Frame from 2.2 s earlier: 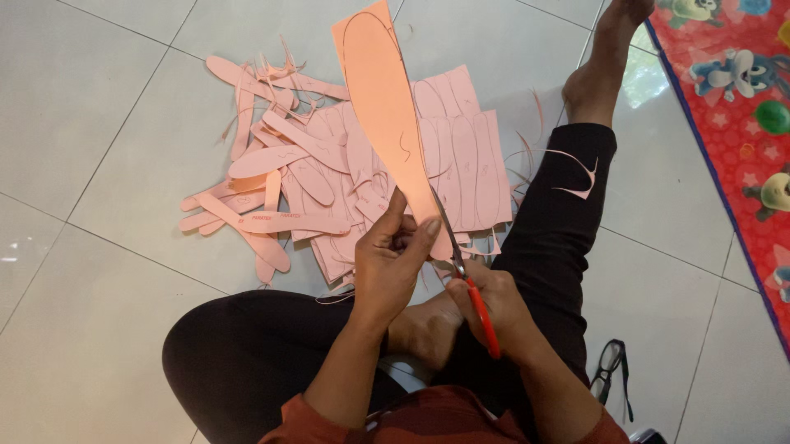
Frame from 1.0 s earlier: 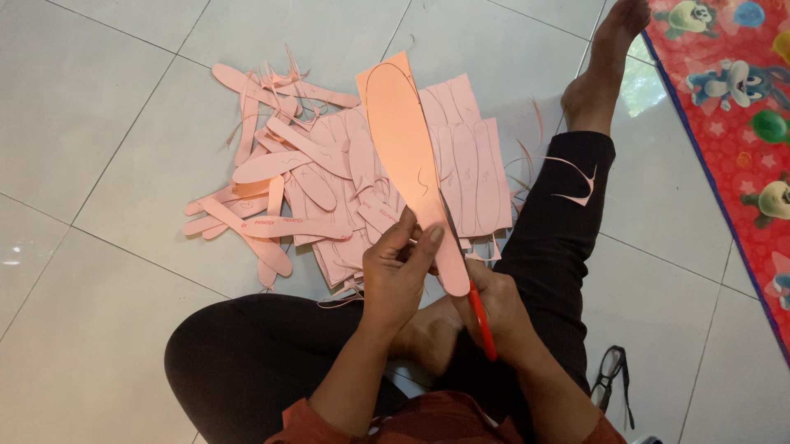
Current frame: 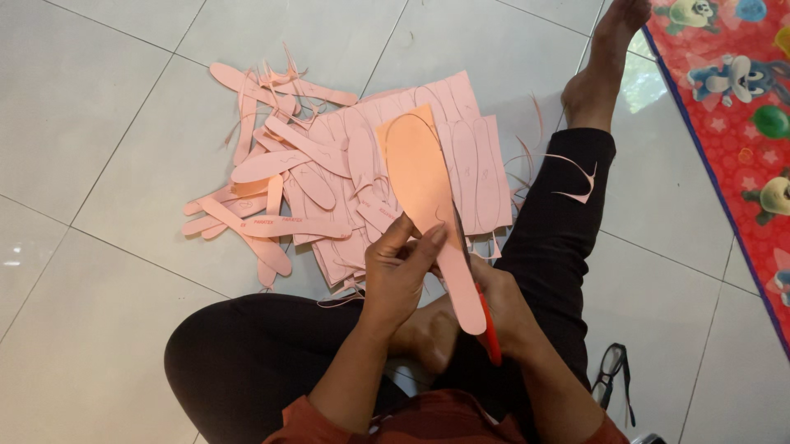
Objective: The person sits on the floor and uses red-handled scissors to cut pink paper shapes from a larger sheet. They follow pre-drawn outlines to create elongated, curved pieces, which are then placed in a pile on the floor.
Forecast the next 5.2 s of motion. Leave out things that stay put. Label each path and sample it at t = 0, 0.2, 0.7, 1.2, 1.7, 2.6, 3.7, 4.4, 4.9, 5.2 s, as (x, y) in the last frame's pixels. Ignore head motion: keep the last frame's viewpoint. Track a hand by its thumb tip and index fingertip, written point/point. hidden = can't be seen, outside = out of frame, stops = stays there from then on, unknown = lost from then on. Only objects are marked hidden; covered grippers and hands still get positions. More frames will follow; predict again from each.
pink paper piece with rounded narrow end: (434, 216) (430, 217) (423, 209) (442, 244) (435, 239) (443, 272) (431, 274) (440, 296) (428, 305) (423, 309)
left hand: (439, 235)/(444, 214) (441, 231)/(445, 209) (412, 212)/(396, 176) (434, 228)/(428, 192) (429, 226)/(419, 192) (436, 237)/(428, 215) (425, 223)/(421, 206) (446, 240)/(444, 215) (449, 253)/(447, 228) (448, 259)/(449, 225)
right hand: (442, 303)/(443, 251) (440, 301)/(438, 258) (453, 289)/(446, 272) (449, 291)/(444, 246) (451, 289)/(449, 273) (457, 280)/(446, 263) (454, 281)/(446, 271) (467, 284)/(449, 263) (462, 280)/(453, 255) (474, 282)/(452, 263)

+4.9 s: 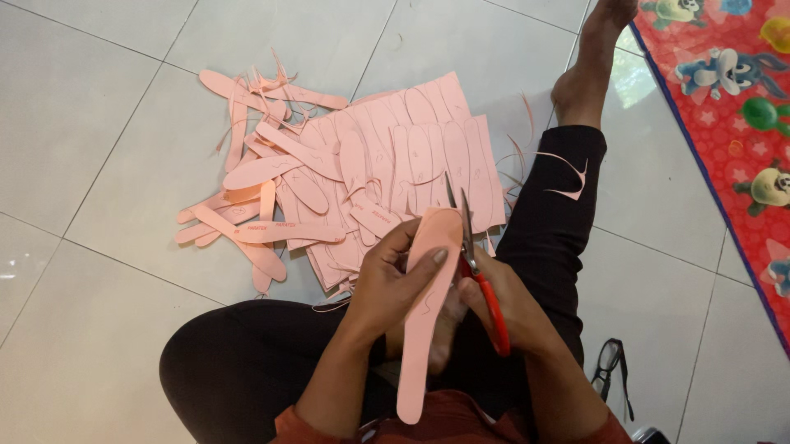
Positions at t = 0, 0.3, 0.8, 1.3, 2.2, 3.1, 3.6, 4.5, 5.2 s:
red-handled scissors: (473, 268) (476, 268) (475, 276) (464, 255) (469, 264) (459, 273) stops
pink paper piece with rounded narrow end: (425, 306) (420, 310) (397, 313) (376, 250) (355, 243) (329, 232) (322, 221) (343, 171) (355, 166)
left hand: (443, 253)/(442, 228) (443, 259)/(443, 225) (427, 262)/(433, 235) (427, 224)/(438, 224) (420, 229)/(426, 225) (428, 226)/(428, 223) (421, 227)/(423, 229) (423, 221)/(413, 210) (424, 223)/(413, 212)
right hand: (458, 279)/(448, 255) (469, 282)/(448, 263) (468, 289)/(466, 297) (458, 265)/(440, 277) (472, 278)/(448, 284) (456, 283)/(442, 290) (454, 290)/(451, 302) (445, 284)/(434, 280) (450, 287)/(448, 290)

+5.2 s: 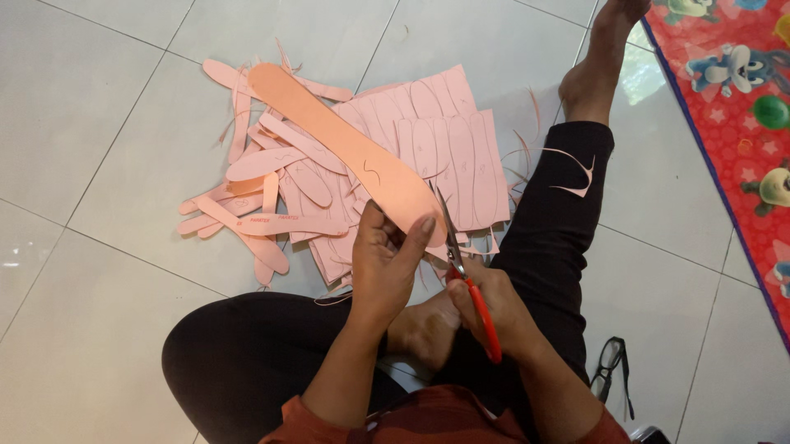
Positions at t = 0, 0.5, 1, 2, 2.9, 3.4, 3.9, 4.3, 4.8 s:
red-handled scissors: (459, 270) (466, 268) (467, 268) (415, 216) (442, 200) (446, 204) (444, 208) (444, 211) (430, 217)
pink paper piece with rounded narrow end: (359, 160) (376, 166) (377, 163) (395, 160) (358, 150) hidden hidden hidden hidden
pink paper strip with squared end: hidden hidden hidden hidden (419, 192) (426, 204) (424, 208) (419, 206) (413, 217)
bunch of pink paper cutouts: (295, 159) (295, 159) (295, 159) (295, 159) (295, 159) (321, 186) (333, 211) (335, 206) (345, 206)
left hand: (427, 219)/(417, 208) (439, 234)/(430, 213) (438, 230)/(430, 213) (422, 219)/(421, 197) (380, 175)/(325, 133) (357, 169)/(332, 136) (340, 253)/(322, 166) (347, 251)/(320, 191) (374, 217)/(309, 163)
right hand: (452, 283)/(450, 286) (457, 280)/(444, 260) (457, 277)/(451, 282) (396, 226)/(403, 216) (421, 199)/(428, 187) (422, 200)/(429, 194) (421, 207)/(432, 201) (413, 205)/(424, 197) (405, 213)/(416, 204)

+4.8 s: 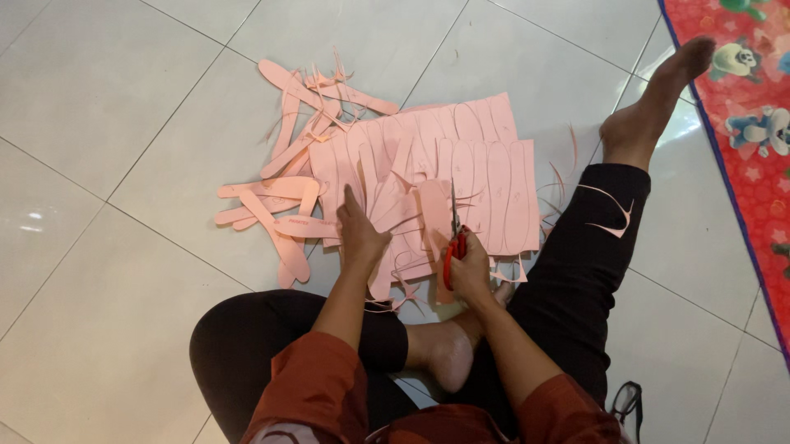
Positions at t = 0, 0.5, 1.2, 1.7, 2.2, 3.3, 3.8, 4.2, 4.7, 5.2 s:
red-handled scissors: (456, 237) (492, 229) (472, 230) (476, 235) (468, 245) (475, 290) (477, 288) (471, 287) (486, 290) (483, 288)
pink paper strip with squared end: (438, 234) (471, 224) (451, 230) (452, 229) (428, 239) (438, 293) (440, 293) (437, 289) (442, 317) (422, 320)
bunch of pink paper cutouts: (378, 216) (361, 175) (319, 186) (275, 165) (272, 175) stops
left hand: (399, 229)/(344, 169) (348, 193)/(335, 152) (328, 199)/(288, 182) (303, 164)/(228, 131) (434, 197)/(431, 181) (449, 249)/(448, 219) (448, 246)/(449, 222) (439, 236)/(443, 221) (463, 259)/(467, 240) (454, 267)/(458, 255)
right hand: (431, 229)/(443, 222) (468, 215)/(480, 213) (453, 223)/(461, 219) (448, 221)/(461, 214) (444, 250)/(442, 243) (462, 302)/(450, 285) (466, 296)/(465, 303) (461, 301)/(464, 308) (478, 297)/(454, 278) (470, 306)/(459, 280)

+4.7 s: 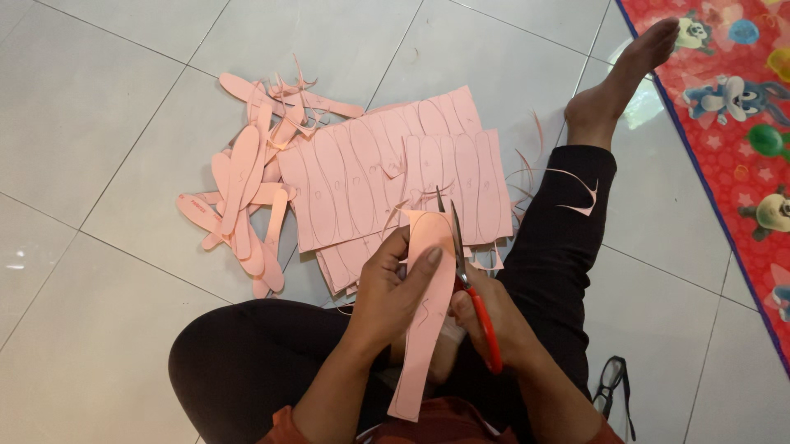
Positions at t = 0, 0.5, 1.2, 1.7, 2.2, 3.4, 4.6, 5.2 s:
red-handled scissors: (464, 280) (462, 278) (472, 289) (463, 257) (466, 262) (457, 282) (440, 275) (451, 289)
pink paper strip with squared end: (422, 311) (403, 315) (395, 327) (382, 264) (376, 275) (334, 246) (328, 218) (327, 210)
left hand: (437, 251)/(440, 232) (429, 260)/(434, 248) (430, 273)/(431, 268) (440, 253)/(432, 216) (430, 253)/(440, 244) (427, 249)/(428, 240) (413, 238)/(414, 231) (416, 249)/(418, 252)
right hand: (455, 287)/(433, 272) (449, 297)/(439, 273) (467, 303)/(459, 307) (458, 268)/(440, 286) (471, 279)/(440, 274) (466, 302)/(439, 302) (443, 292)/(408, 290) (454, 308)/(447, 319)

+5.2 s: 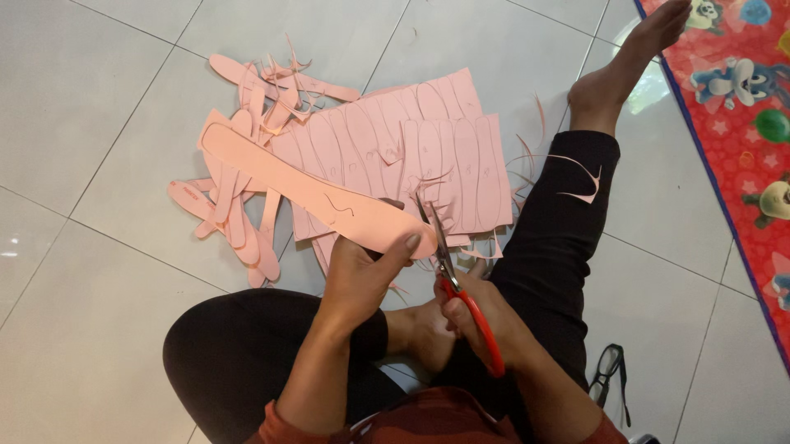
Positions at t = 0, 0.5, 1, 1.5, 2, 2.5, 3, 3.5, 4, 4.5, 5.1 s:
red-handled scissors: (449, 277) (452, 288) (455, 270) (450, 279) (453, 280) (454, 274) (465, 282) (461, 279) (459, 277) (468, 284) (462, 280)
pink paper strip with squared end: (323, 197) (323, 191) (345, 163) (400, 177) (398, 177) (398, 177) (428, 215) (417, 211) (415, 213) (440, 254) (431, 250)
left hand: (415, 237)/(417, 240) (400, 247)/(405, 248) (391, 223)/(352, 188) (408, 232)/(402, 206) (414, 234)/(407, 210) (408, 226)/(400, 201) (427, 247)/(418, 215) (422, 242)/(413, 211) (407, 225)/(401, 199) (431, 246)/(421, 218) (422, 232)/(414, 205)
right hand: (453, 297)/(445, 307) (447, 308)/(459, 316) (453, 285)/(456, 309) (445, 293)/(435, 293) (445, 291)/(438, 288) (445, 290)/(446, 294) (455, 295)/(447, 259) (457, 294)/(446, 273) (457, 291)/(447, 280) (438, 292)/(432, 255) (438, 298)/(437, 276)

